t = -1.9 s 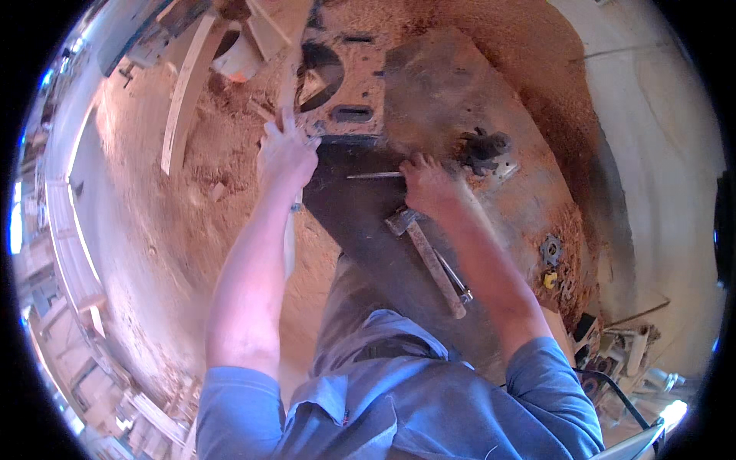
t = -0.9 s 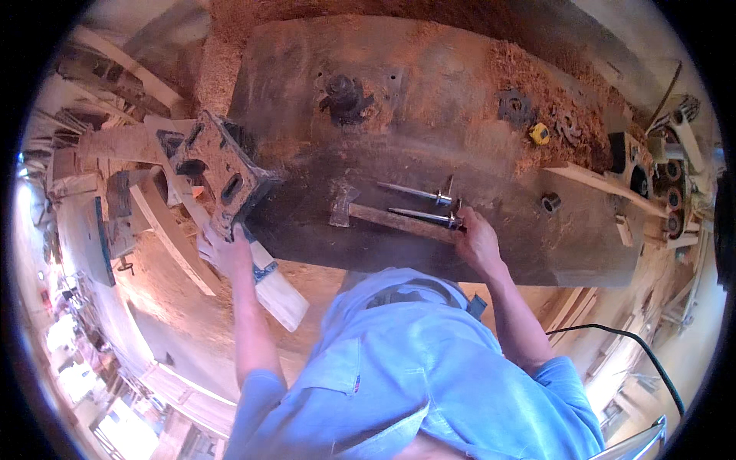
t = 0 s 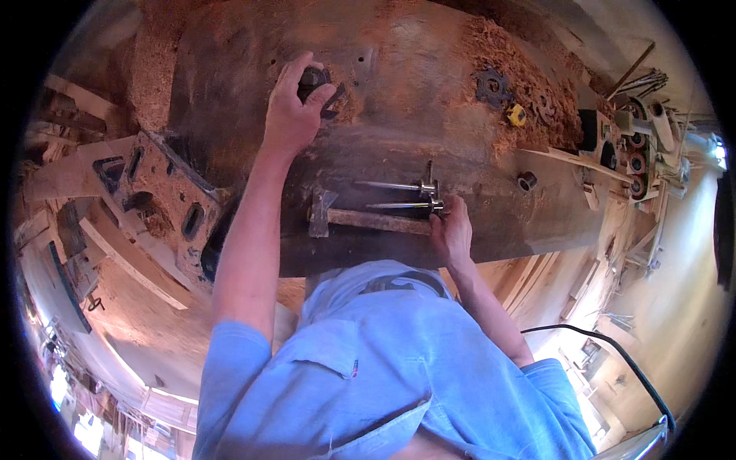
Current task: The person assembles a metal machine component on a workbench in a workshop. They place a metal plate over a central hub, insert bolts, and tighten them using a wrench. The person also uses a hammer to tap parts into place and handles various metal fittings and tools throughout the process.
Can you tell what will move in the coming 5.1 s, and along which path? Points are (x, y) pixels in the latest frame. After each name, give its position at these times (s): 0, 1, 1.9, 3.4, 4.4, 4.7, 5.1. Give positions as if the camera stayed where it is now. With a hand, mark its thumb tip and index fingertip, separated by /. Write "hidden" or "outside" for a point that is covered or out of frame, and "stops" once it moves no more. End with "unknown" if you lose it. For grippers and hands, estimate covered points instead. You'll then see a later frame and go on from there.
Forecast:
dark spindle cutter head with nut: (316, 90) (312, 90) (312, 90) (311, 92) (315, 105) stops
left hand: (331, 86)/(315, 59) (348, 152)/(314, 130) (322, 246)/(310, 232) (273, 70)/(274, 68) (292, 73)/(280, 62) (235, 273)/(218, 261) (338, 354)/(334, 347)
right hand: (435, 219)/(442, 201) (487, 215)/(489, 208) (425, 231)/(417, 214) (459, 196)/(458, 191) (443, 283)/(448, 268) (462, 252)/(462, 240) outside

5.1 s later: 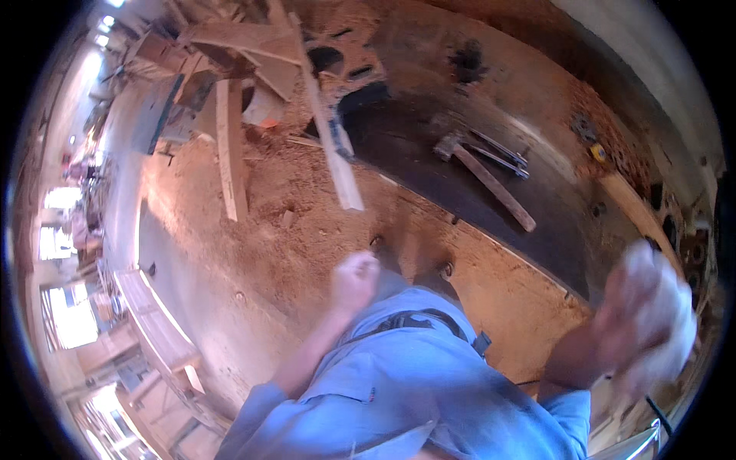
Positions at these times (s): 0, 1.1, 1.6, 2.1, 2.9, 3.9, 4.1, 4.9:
dark open-ended wrench: hidden hidden (490, 97) (502, 83) (491, 88) (511, 73) (512, 73) (502, 82)
left hand: (372, 264)/(371, 260) (312, 233)/(312, 225) (421, 173)/(420, 166) (478, 67)/(464, 45) (481, 69)/(476, 60) (474, 77)/(480, 68) (472, 78)/(479, 69) (484, 64)/(491, 69)
right hand: (628, 382)/(616, 371) (402, 155)/(402, 148) (490, 110)/(492, 104) (514, 94)/(512, 94) (500, 100)/(495, 100) (524, 72)/(522, 72) (526, 71)/(523, 72) (507, 99)/(509, 79)

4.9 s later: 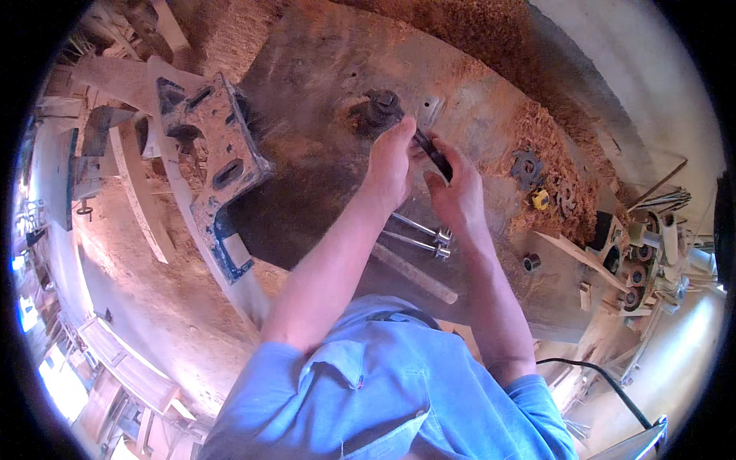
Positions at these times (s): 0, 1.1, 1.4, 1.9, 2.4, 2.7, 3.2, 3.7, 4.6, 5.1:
hammer with wooden handle: (405, 269) (549, 279) (351, 292) (480, 271) (505, 248) (503, 250) (562, 255) (431, 256) (563, 275) (377, 314)
dark open-ended wrench: (428, 147) (380, 154) (345, 144) (375, 201) (432, 154) (426, 148) (407, 158) (356, 194) (411, 162) (306, 190)
left hand: (404, 120)/(413, 123) (379, 99)/(386, 116) (368, 107)/(362, 124) (373, 169)/(385, 185) (409, 113)/(425, 127) (399, 107)/(418, 120) (400, 110)/(409, 125) (356, 130)/(366, 147) (393, 109)/(405, 121) (332, 154)/(327, 171)
right hand: (433, 174)/(438, 142) (540, 261)/(537, 266) (368, 304)/(367, 296) (462, 273)/(467, 271) (495, 229)/(502, 232) (488, 240)/(494, 241) (571, 236)/(566, 241) (422, 269)/(427, 257) (568, 252)/(571, 257) (372, 315)/(375, 304)

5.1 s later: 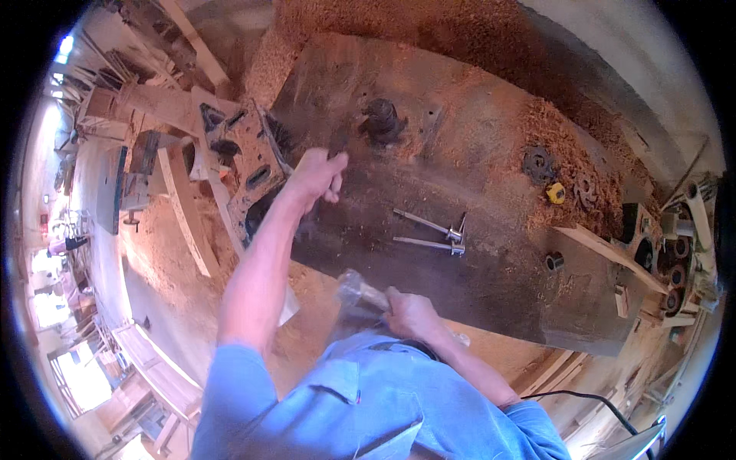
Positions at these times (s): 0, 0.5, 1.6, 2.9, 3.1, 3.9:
cast metal fence with wooden board: (239, 155) (239, 155) (239, 155) (246, 157) (245, 163) (292, 153)
hammer with wooden handle: (389, 306) (491, 304) (568, 307) stops
dark open-ended wrench: (324, 190) (464, 263) hidden hidden hidden hidden
left hand: (345, 158)/(342, 173) (468, 232)/(475, 240) (358, 330)/(355, 317) (282, 341)/(276, 329) (290, 342)/(284, 328) (247, 132)/(248, 136)
right hand: (388, 312)/(393, 302) (468, 285)/(474, 277) (470, 255)/(479, 231) (266, 280)/(272, 267) (295, 268)/(300, 270) (309, 186)/(333, 179)

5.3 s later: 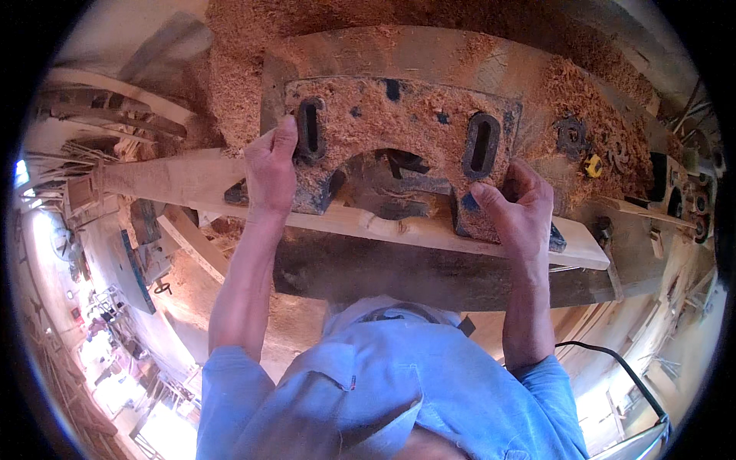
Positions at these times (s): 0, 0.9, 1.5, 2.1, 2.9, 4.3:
cast metal fence with wooden board: (394, 152) (406, 122) (404, 120) (405, 108) (405, 105) (409, 112)
steel T-handle bolt: (566, 249) (566, 249) (566, 249) (566, 249) (566, 249) (586, 161)
left hand: (286, 117)/(295, 148) (327, 96)/(329, 119) (323, 131)/(316, 137) (309, 108)/(303, 116) (307, 109)/(299, 116) (310, 117)/(306, 120)
right hand: (480, 187)/(485, 172) (469, 131)/(469, 126) (493, 138)/(502, 151) (488, 135)/(492, 144) (483, 135)/(488, 142) (611, 195)/(614, 179)

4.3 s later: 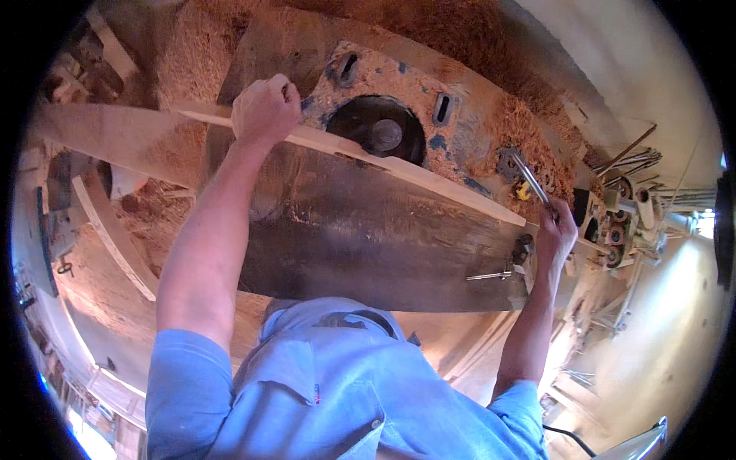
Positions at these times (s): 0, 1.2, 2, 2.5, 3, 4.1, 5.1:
cast metal fence with wooden board: (383, 109) (335, 90) (336, 92) (363, 101) (392, 103) (426, 120) (434, 131)
steel T-handle bolt: (531, 181) (440, 103) (442, 106) (445, 105) (445, 105) (432, 97) (451, 102)
left hand: (290, 85)/(283, 88) (300, 91)/(295, 98) (300, 90)/(296, 94) (297, 92)/(293, 97) (289, 90)/(283, 91) (406, 85)/(392, 75) (426, 99)/(443, 92)
right hand: (545, 210)/(549, 198) (465, 122)/(462, 100) (471, 118)/(463, 104) (483, 143)/(485, 131) (481, 179)/(480, 188) (488, 178)/(488, 180) (478, 174)/(478, 175)

